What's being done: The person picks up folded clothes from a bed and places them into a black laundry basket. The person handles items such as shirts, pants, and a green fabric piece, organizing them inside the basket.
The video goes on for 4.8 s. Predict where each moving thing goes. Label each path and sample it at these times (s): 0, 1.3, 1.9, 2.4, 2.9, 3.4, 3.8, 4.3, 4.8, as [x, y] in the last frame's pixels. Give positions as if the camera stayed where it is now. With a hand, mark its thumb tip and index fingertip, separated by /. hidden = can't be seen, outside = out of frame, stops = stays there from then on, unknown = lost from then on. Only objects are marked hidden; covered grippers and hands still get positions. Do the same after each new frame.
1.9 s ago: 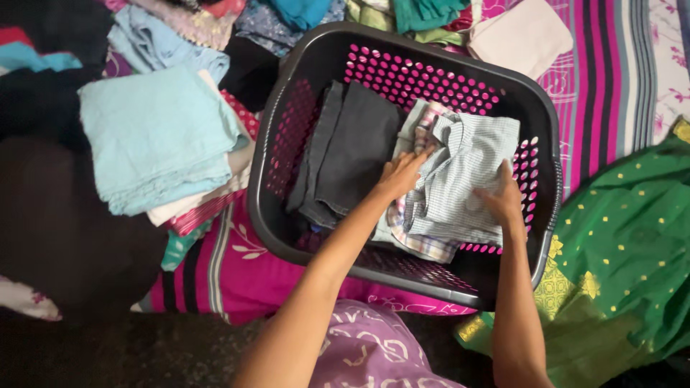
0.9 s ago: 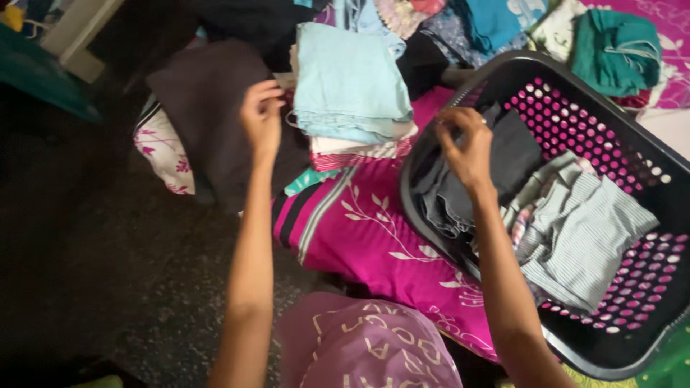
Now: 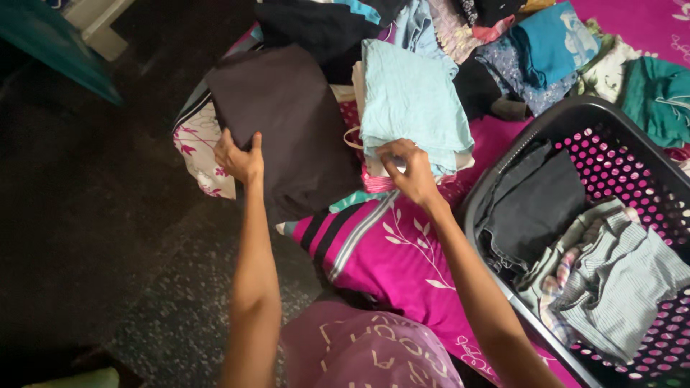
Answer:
dark brown folded pants: [282, 124] [269, 122] [174, 104] [160, 148] [271, 132] [335, 94] [583, 197] [576, 292] [574, 280]
left hand: [260, 136]/[224, 132] [245, 138]/[233, 136] [230, 154]/[226, 154] [197, 156]/[214, 148] [238, 117]/[223, 104] [284, 81]/[243, 23] [558, 177]/[585, 89] [535, 277]/[548, 238] [535, 277]/[557, 260]
right hand: [387, 161]/[380, 153] [303, 128]/[321, 106] [216, 156]/[194, 100] [187, 162]/[162, 95] [310, 137]/[315, 114] [396, 109]/[413, 55] [665, 241]/outside [605, 345]/[660, 340] [557, 284]/[596, 278]

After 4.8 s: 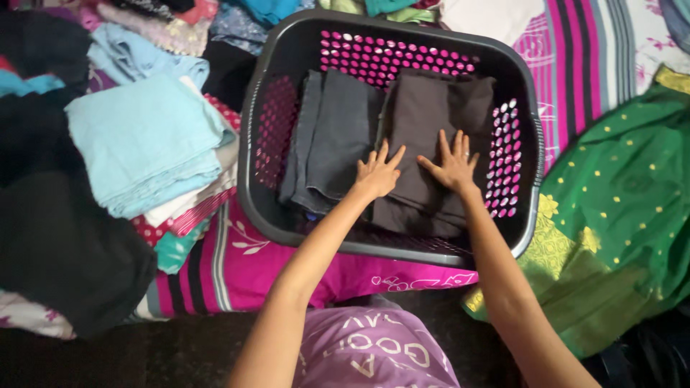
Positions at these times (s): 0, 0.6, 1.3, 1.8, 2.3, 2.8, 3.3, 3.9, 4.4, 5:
dark brown folded pants: [433, 145] [451, 128] [451, 128] [451, 128] [451, 128] [451, 128] [451, 128] hidden hidden hidden
black folded pants: [67, 248] [67, 248] [78, 238] [91, 239] [53, 236] outside [203, 109] [434, 161] [434, 159] [432, 146]
left hand: [396, 173]/[401, 145] [139, 145]/[142, 129] [58, 250]/[16, 270] [64, 256]/[49, 264] [62, 261]/[60, 265] [16, 253]/[41, 228] [137, 127]/[134, 101] [397, 159]/[375, 132] [418, 167]/[425, 139] [460, 164]/[466, 128]
right hand: [419, 162]/[444, 131] [322, 100]/[323, 78] [146, 233]/[123, 209] [126, 225]/[132, 202] [48, 237]/[40, 206] outside [298, 128]/[280, 74] [474, 216]/[485, 187] [437, 186]/[429, 154] [512, 56]/[509, 56]

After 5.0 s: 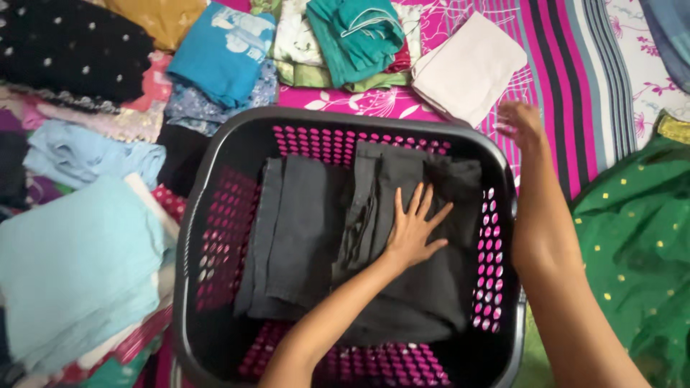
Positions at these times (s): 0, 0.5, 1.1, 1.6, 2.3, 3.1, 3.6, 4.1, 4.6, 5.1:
pale pink folded cloth: [469, 68] [467, 71] [463, 51] [463, 67] [226, 320] outside hidden hidden hidden hidden
light blue folded cloth: [78, 269] [78, 269] [78, 269] [78, 269] [78, 269] [92, 268] [24, 258] [239, 268] [294, 235] [304, 225]
left hand: [450, 242]/[454, 202] [443, 246]/[448, 205] [444, 246]/[448, 205] [432, 247]/[439, 223] [282, 241]/[248, 222] [156, 318]/[106, 270] [38, 289]/[20, 275] [147, 344]/[169, 340] [286, 311]/[293, 298] [163, 291]/[157, 277]
right hand: [502, 104]/[498, 102] [478, 90]/[486, 107] [486, 57]/[496, 49] [536, 18]/outside [334, 242]/[350, 195] [307, 270]/[286, 234] [275, 275]/[268, 259] [307, 212]/[275, 191] [366, 201]/[353, 191] [296, 261]/[295, 219]

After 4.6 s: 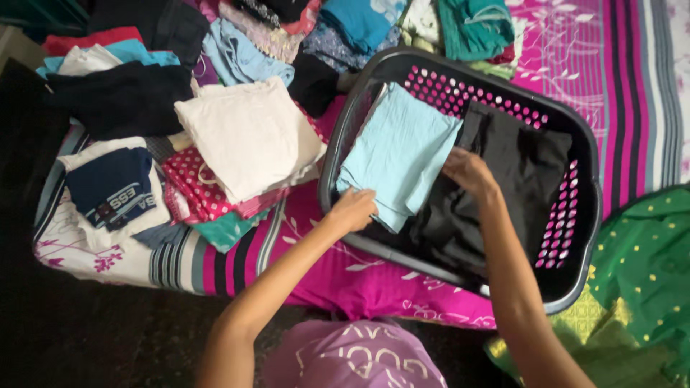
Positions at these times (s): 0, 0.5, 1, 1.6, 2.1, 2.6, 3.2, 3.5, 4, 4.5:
light blue folded cloth: [397, 153] [400, 152] [415, 107] stops
off-white folded drawstring garment: [248, 135] [248, 135] [248, 133] [319, 60] [419, 148] [399, 174] stops
left hand: [369, 213]/[376, 206] [314, 141]/[316, 128] [284, 178]/[289, 141] [287, 111]/[295, 70] [388, 204]/[418, 192] [360, 189]/[375, 173] [356, 205]/[375, 174] [359, 205]/[373, 175] [293, 167]/[280, 119] [246, 127]/[241, 119]
right hand: [452, 152]/[441, 145] [380, 183]/[387, 152] [379, 183]/[385, 153] [361, 117]/[323, 121] [461, 129]/[444, 128] [440, 152]/[458, 130] [386, 173]/[407, 141] [387, 171]/[405, 142] stops

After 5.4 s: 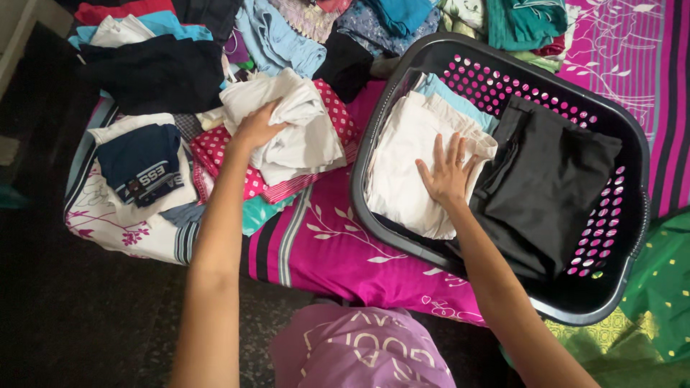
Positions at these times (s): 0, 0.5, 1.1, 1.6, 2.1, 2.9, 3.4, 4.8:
white folded garment: [282, 121] [281, 123] [282, 124] [291, 116] [284, 116] [542, 167] [483, 197] [471, 93]
left hand: [289, 129]/[281, 98] [268, 125]/[231, 114] [259, 127]/[212, 106] [269, 117]/[244, 102] [275, 98]/[259, 91] [476, 143]/[471, 108] [418, 167]/[419, 134] [381, 134]/[389, 116]
right hand: [418, 163]/[440, 135] [417, 164]/[439, 136] [417, 167]/[440, 139] [417, 167]/[439, 140] [417, 168]/[440, 141] [539, 183]/[506, 160] [472, 213]/[465, 193] [423, 131]/[455, 100]

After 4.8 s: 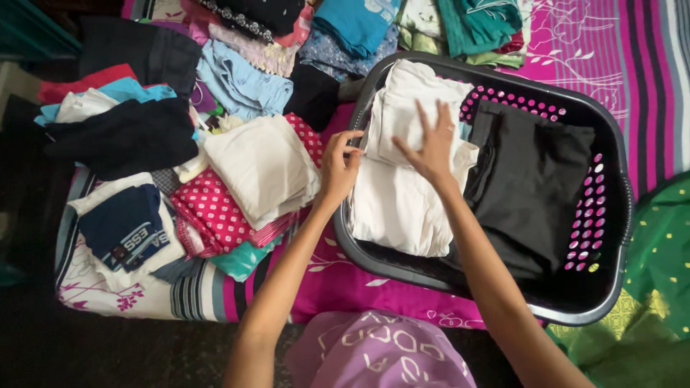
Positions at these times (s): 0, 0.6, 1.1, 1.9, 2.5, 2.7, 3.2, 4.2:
cream folded cloth: [262, 167] [268, 162] [266, 164] [345, 78] [423, 133] [408, 141] [416, 223] [408, 247]
white folded cloth: hidden hidden hidden [355, 71] [257, 97] [294, 65] [420, 141] [406, 188]
left hand: [357, 151]/[361, 133] [274, 182]/[245, 165] [259, 167]/[231, 177] [370, 151]/[355, 101] [236, 87]/[243, 59] [323, 101]/[309, 71] [378, 145]/[343, 101] [362, 231]/[380, 171]
right hand: [398, 139]/[423, 103] [382, 141]/[397, 111] [395, 178]/[396, 147] [378, 127]/[361, 107] [455, 141]/[430, 128] [445, 139]/[415, 130] [470, 166]/[446, 132] [396, 246]/[390, 179]

